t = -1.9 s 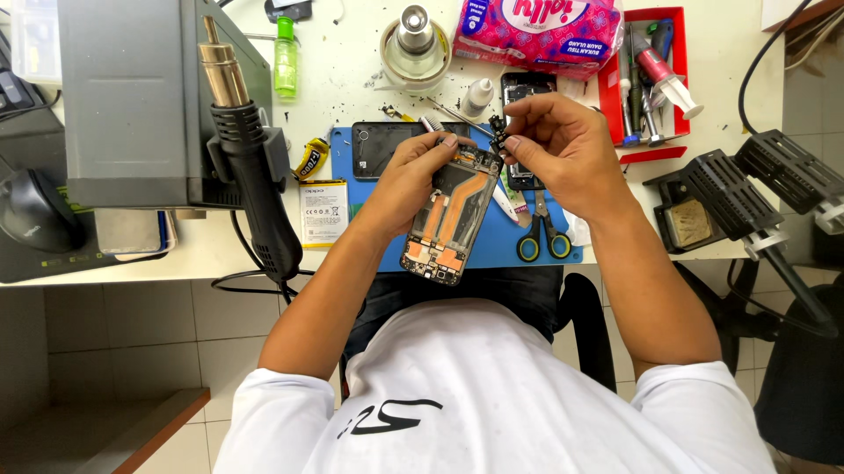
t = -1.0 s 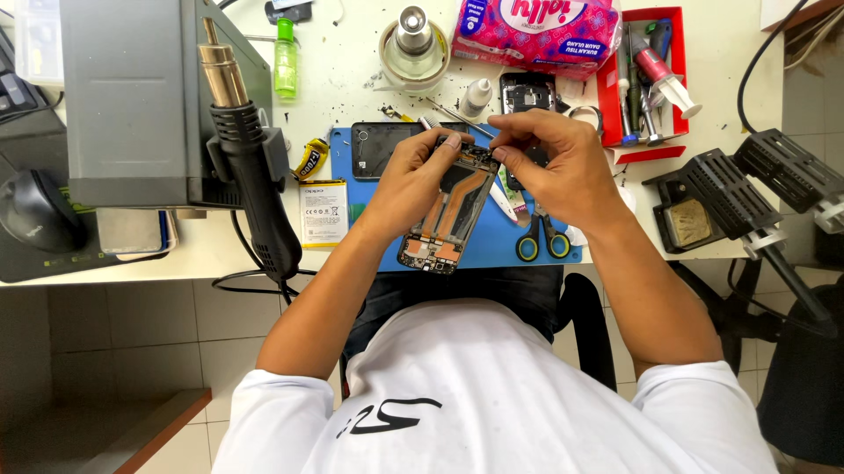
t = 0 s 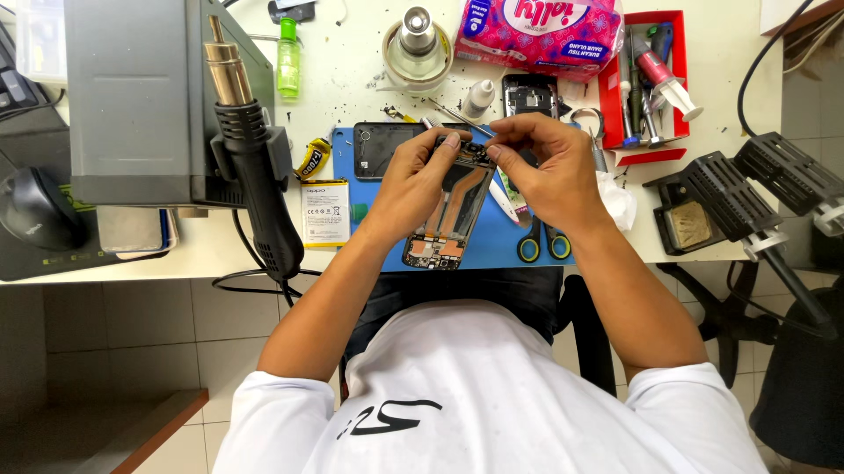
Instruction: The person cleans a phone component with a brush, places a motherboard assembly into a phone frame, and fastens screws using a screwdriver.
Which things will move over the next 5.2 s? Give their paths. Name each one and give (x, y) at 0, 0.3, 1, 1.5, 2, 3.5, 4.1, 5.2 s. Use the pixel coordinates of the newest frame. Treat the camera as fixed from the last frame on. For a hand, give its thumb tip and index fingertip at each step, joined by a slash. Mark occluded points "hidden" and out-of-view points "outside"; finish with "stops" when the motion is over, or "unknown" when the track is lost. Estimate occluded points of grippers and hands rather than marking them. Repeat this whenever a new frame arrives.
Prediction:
phone frame with orange flex cables: (450, 208) (450, 208) (450, 210) (451, 212) (454, 213) (466, 188) (471, 178) (469, 175)
left hand: (447, 134)/(472, 132) (444, 135)/(469, 131) (448, 138)/(470, 134) (447, 135)/(473, 132) (444, 136)/(467, 134) (482, 163)/(485, 157) (483, 168)/(486, 159) (480, 160)/(484, 154)
right hand: (488, 150)/(491, 128) (487, 149)/(490, 128) (490, 148)/(487, 143) (486, 148)/(486, 138) (487, 151)/(483, 139) (496, 160)/(491, 157) (498, 168)/(492, 154) (497, 158)/(489, 154)

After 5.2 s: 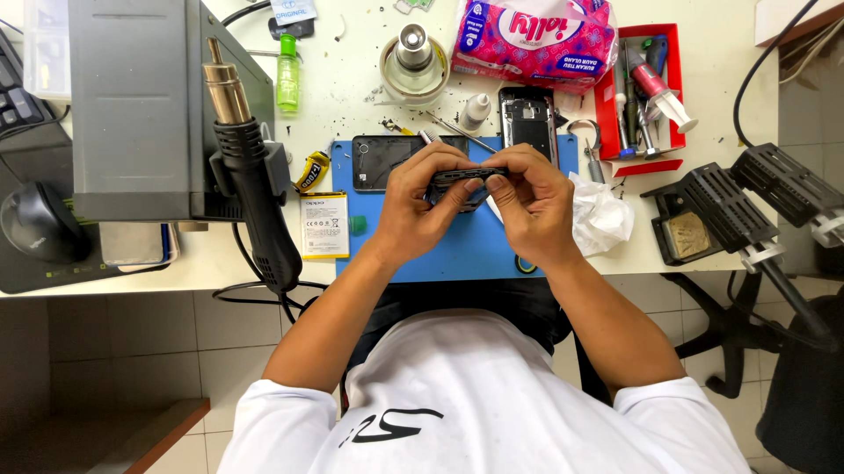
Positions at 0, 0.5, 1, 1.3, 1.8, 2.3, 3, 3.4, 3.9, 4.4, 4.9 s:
phone frame with orange flex cables: (464, 188) (462, 216) (466, 216) (460, 218) (456, 217) (449, 211) (447, 217) (446, 218) (447, 221) (458, 213) (456, 224)
small black circuit board: hidden (466, 168) (465, 153) (461, 151) (461, 148) (459, 149) (465, 170) (465, 171) (471, 172) (488, 183) (488, 205)
left hand: (475, 174)/(478, 168) (473, 169)/(476, 164) (451, 149)/(453, 150) (444, 150)/(444, 152) (447, 152)/(447, 154) (447, 147)/(447, 149) (476, 167)/(478, 165) (471, 162)/(476, 165) (482, 167)/(484, 171) (480, 234)/(467, 153) (474, 248)/(468, 180)
right hand: (492, 171)/(484, 168) (493, 165)/(489, 163) (482, 176)/(479, 154) (472, 175)/(466, 154) (466, 176)/(461, 156) (466, 180)/(462, 155) (491, 172)/(485, 172) (491, 176)/(487, 178) (489, 180)/(487, 183) (502, 182)/(494, 193) (496, 198)/(492, 205)

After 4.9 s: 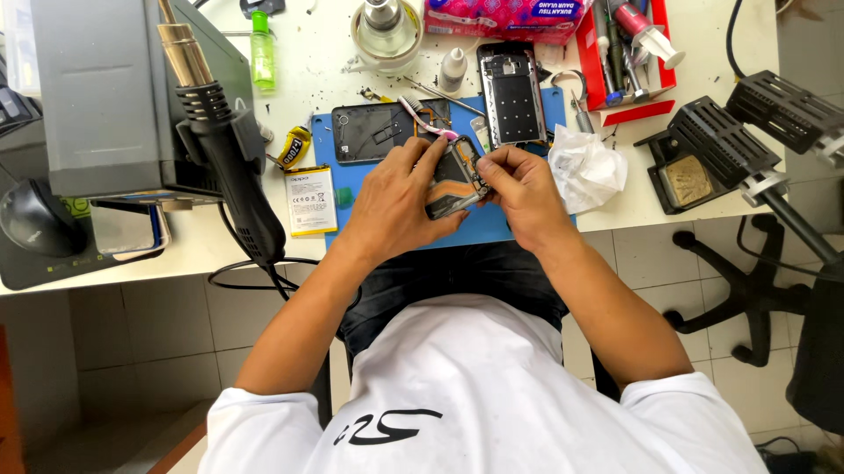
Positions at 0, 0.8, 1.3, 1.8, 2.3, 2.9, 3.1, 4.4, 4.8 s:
phone frame with orange flex cables: (438, 187) (423, 213) (418, 205) (416, 191) stops
small black circuit board: (471, 167) (463, 194) (461, 190) hidden hidden hidden hidden (459, 182) (459, 182)
gold precision screwdriver: hidden hidden hidden hidden (548, 142) (544, 152) (555, 157) (472, 151) (470, 155)
left hand: (460, 213)/(446, 141) (445, 236)/(442, 186) (443, 233)/(439, 186) (480, 187)/(475, 159) (502, 155)/(512, 130) (521, 125)/(524, 118) (520, 114)/(528, 103) (427, 101)/(432, 104) (419, 97)/(429, 114)
right hand: (480, 161)/(476, 169) (468, 194)/(472, 184) (465, 193)/(469, 184) (525, 152)/(525, 147) (553, 156)/(557, 137) (561, 157)/(561, 153) (569, 157)/(562, 158) (483, 161)/(473, 160) (476, 169)/(465, 172)

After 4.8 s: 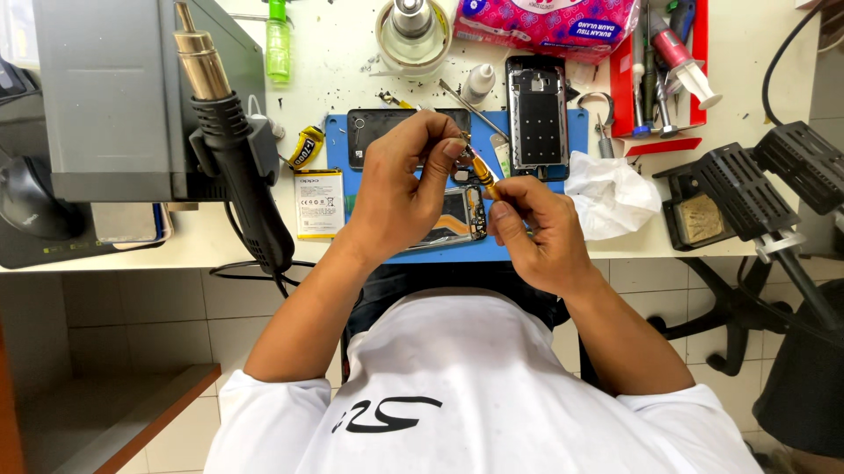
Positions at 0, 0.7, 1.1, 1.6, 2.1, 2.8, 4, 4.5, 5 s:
gold precision screwdriver: (493, 186) (507, 187) (517, 185) (519, 183) (518, 188) (519, 190) (523, 188) (539, 178) (540, 192)
tiny metal phone component: (464, 150) (476, 146) (472, 146) (470, 142) (469, 153) (480, 168) (476, 156) (447, 136) hidden
left hand: (452, 135)/(460, 151) (449, 119)/(465, 139) (454, 122)/(468, 143) (459, 123)/(467, 150) (457, 128)/(469, 150) (463, 142)/(478, 135) (468, 139)/(476, 146) (445, 142)/(453, 110) (450, 217)/(465, 204)
right hand: (498, 202)/(486, 202) (515, 201)/(497, 201) (532, 194)/(513, 192) (534, 192)/(516, 189) (534, 194)/(514, 191) (535, 200)/(509, 201) (537, 198)/(517, 197) (550, 194)/(546, 174) (533, 189)/(536, 183)

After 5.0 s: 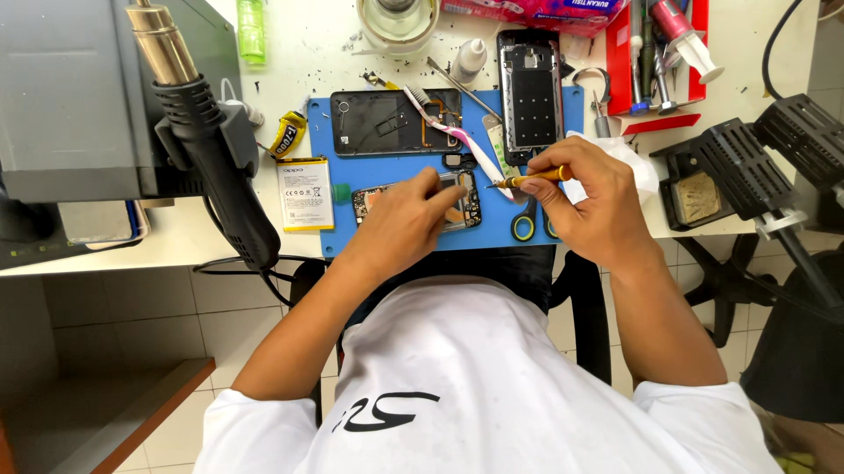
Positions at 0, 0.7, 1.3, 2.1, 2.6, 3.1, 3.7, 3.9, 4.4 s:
gold precision screwdriver: (535, 178) (523, 197) (522, 197) (480, 204) hidden hidden (484, 202) hidden hidden
left hand: (442, 206)/(458, 192) (456, 212)/(469, 210) (454, 212)/(467, 210) (449, 215)/(469, 209) (449, 216)/(462, 215) (448, 215)/(467, 213) (451, 209)/(470, 196) (449, 211)/(463, 201) (443, 209)/(469, 198)
right hand: (528, 175)/(532, 169) (511, 191)/(518, 194) (507, 192)/(515, 193) (486, 201)/(490, 205) (484, 213)/(487, 212) (481, 202)/(479, 199) (493, 206)/(482, 193) (485, 217)/(475, 202) (484, 199)/(471, 188)

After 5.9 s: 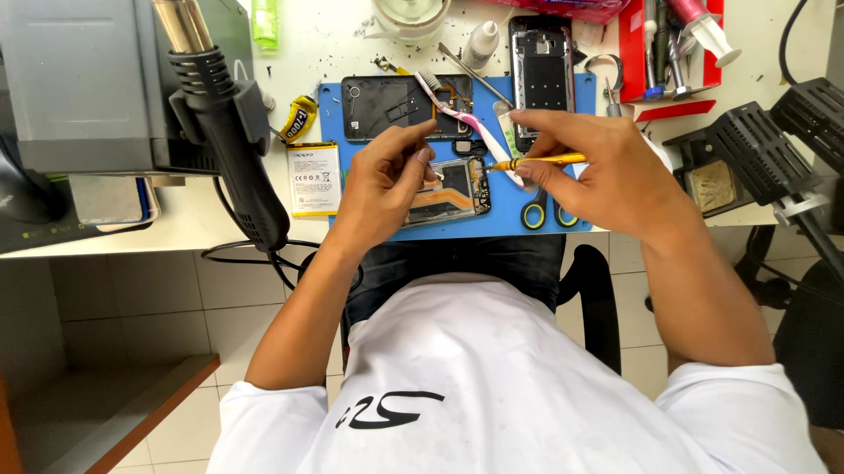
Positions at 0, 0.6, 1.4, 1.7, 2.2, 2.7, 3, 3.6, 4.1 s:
gold precision screwdriver: (534, 162) (534, 170) (530, 166) (531, 166) (533, 167) (533, 167) (538, 164) (556, 162) (569, 165)
left hand: (419, 154)/(435, 123) (442, 152)/(460, 124) (443, 150)/(462, 120) (444, 147)/(463, 119) (446, 150)/(467, 124) (448, 149)/(467, 126) (447, 145)/(468, 123) (459, 146)/(456, 130) (459, 150)/(445, 143)
right hand: (524, 169)/(508, 122) (524, 168)/(523, 133) (521, 164)/(519, 131) (523, 162)/(521, 131) (523, 164)/(521, 131) (525, 164)/(523, 129) (532, 164)/(528, 130) (548, 160)/(550, 127) (560, 162)/(566, 129)

